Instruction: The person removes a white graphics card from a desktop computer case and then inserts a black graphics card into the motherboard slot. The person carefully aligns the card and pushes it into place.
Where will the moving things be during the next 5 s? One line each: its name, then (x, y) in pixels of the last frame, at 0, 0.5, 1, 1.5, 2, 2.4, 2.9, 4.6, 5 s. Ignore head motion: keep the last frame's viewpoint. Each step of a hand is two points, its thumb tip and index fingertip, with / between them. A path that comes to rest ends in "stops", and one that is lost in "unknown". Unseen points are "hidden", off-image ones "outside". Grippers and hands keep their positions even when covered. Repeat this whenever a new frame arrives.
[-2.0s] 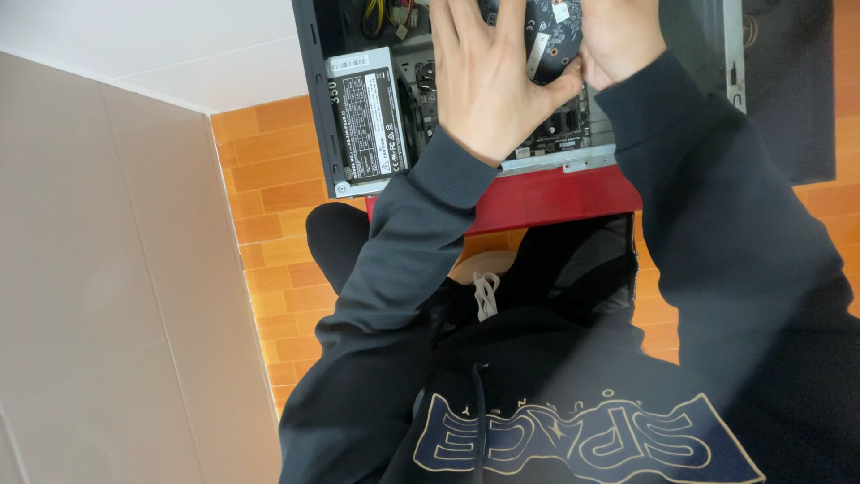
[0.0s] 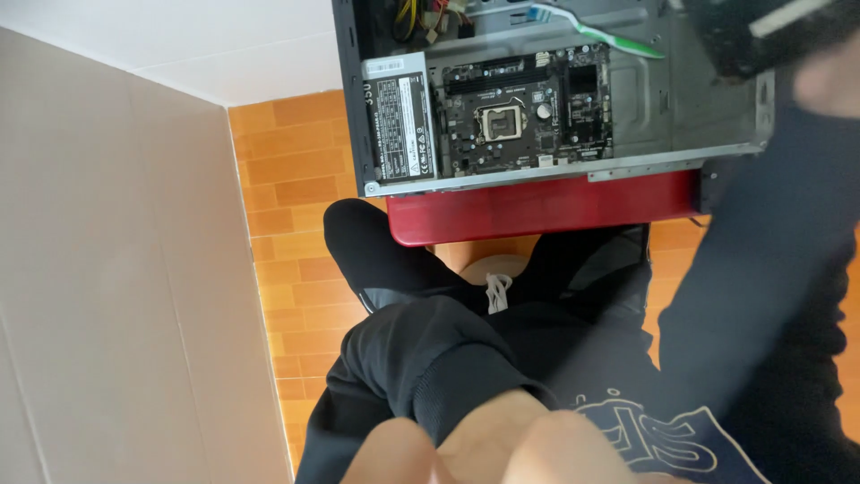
graphics card with black circuit board: hidden outside outside outside outside outside (672, 0) (678, 29) (679, 27)

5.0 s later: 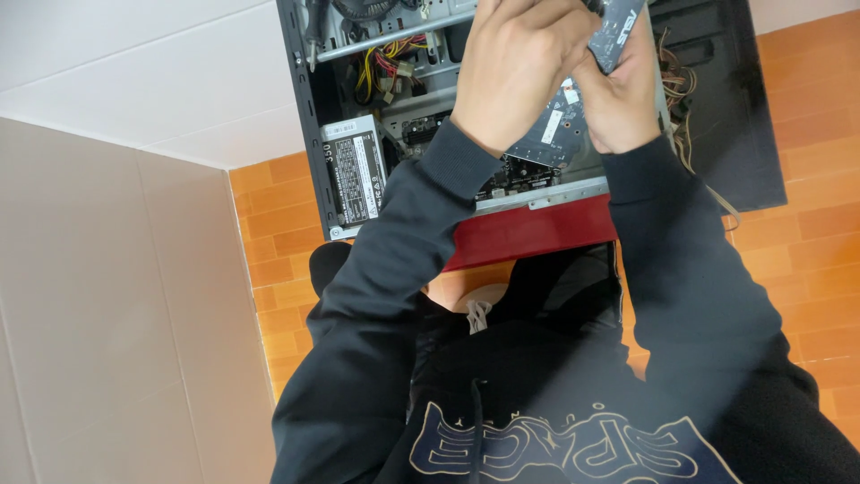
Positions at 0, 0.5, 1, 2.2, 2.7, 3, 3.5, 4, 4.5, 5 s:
graphics card with black circuit board: (572, 67) (578, 59) (588, 30) (571, 66) (582, 58) (579, 59) (568, 68) (569, 74) (571, 64) (576, 63)
left hand: (585, 27)/(585, 25) (591, 28)/(590, 25) (599, 31)/(588, 27) (598, 36)/(589, 50) (592, 47)/(591, 37) (600, 40)/(595, 44) (584, 59)/(584, 51) (587, 34)/(573, 35) (607, 47)/(594, 42) (607, 39)/(580, 52)
right hand: (562, 37)/outside (563, 35)/outside (569, 30)/outside (571, 40)/outside (574, 42)/outside (577, 43)/outside (566, 52)/(582, 5) (560, 57)/outside (571, 46)/(583, 9) (567, 61)/(589, 11)

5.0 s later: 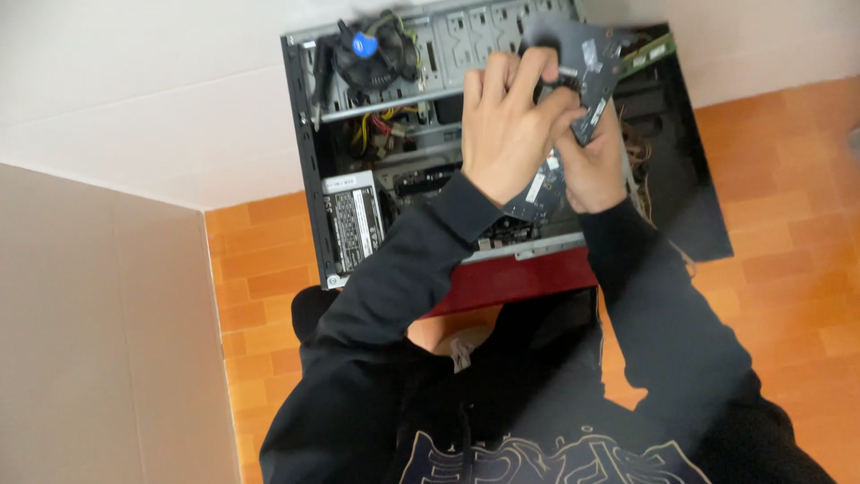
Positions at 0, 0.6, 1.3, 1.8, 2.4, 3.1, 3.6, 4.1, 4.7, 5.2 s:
left hand: (583, 95)/(560, 105) (571, 90)/(566, 105) (559, 89)/(568, 90) (574, 81)/(578, 97) (556, 100)/(562, 105) (567, 93)/(556, 78) (541, 135)/(513, 78) (533, 128)/(507, 71) (574, 195)/(530, 97) (558, 137)/(541, 88)
right hand: (549, 112)/(566, 72) (554, 117)/(574, 81) (550, 118)/(576, 79) (542, 122)/(563, 93) (553, 114)/(574, 78) (556, 114)/(575, 81) (570, 105)/(567, 86) (599, 97)/(558, 82) (608, 100)/(569, 85) (604, 99)/(587, 75)

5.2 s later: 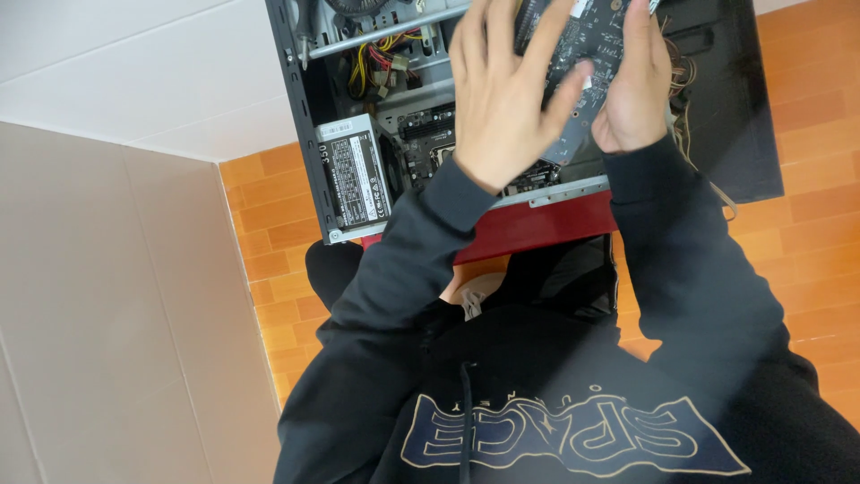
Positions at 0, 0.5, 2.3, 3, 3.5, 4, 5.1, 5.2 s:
left hand: (586, 62)/outside outside unknown

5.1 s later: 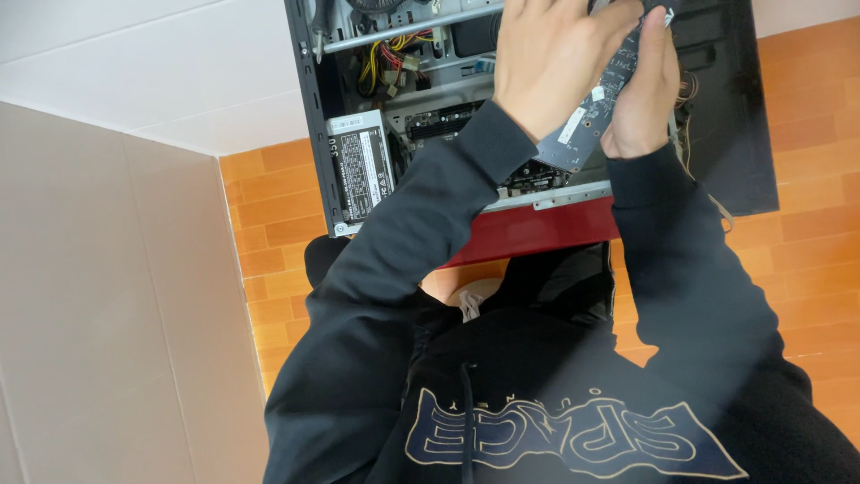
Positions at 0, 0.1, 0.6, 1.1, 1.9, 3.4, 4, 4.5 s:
graphics card with black circuit board: (591, 65) (592, 65) (593, 62) (592, 64) (614, 32) (607, 63) (616, 53) (561, 30)
right hand: (662, 24)/outside (662, 24)/outside (663, 22)/outside (661, 19)/outside (667, 10)/outside (662, 46)/(653, 6) (681, 51)/(684, 8) outside

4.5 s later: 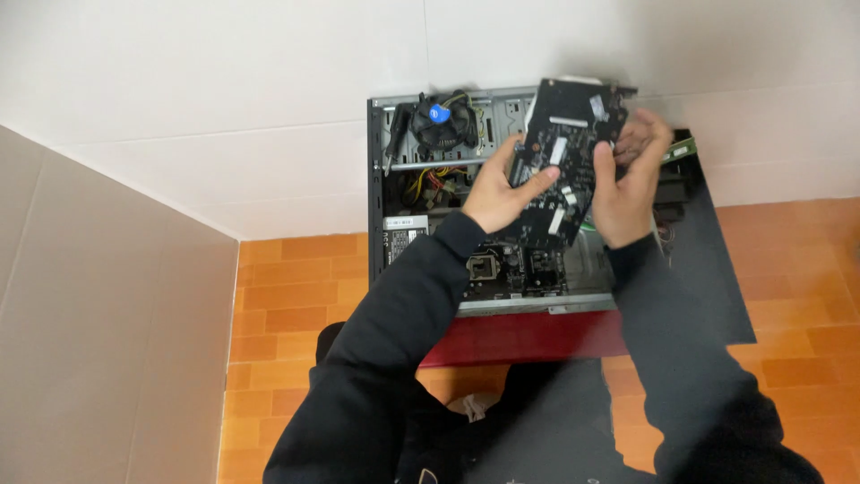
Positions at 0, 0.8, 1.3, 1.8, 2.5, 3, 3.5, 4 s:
graphics card with black circuit board: (564, 161) (548, 136) (547, 139) (534, 163) (553, 170) (618, 167) (605, 165) (594, 161)
left hand: (556, 170)/(545, 142) (545, 170)/(516, 132) (545, 168)/(519, 138) (526, 157)/(512, 134) (508, 148)/(522, 146) (489, 137)/(498, 120) (517, 151)/(531, 140) (531, 144)/(538, 145)
right hand: (610, 143)/(637, 113) (573, 138)/(574, 137) (573, 139)/(573, 142) (593, 142)/(593, 118) (551, 171)/(555, 155) (643, 137)/(638, 132) (630, 137)/(644, 118) (608, 152)/(625, 125)

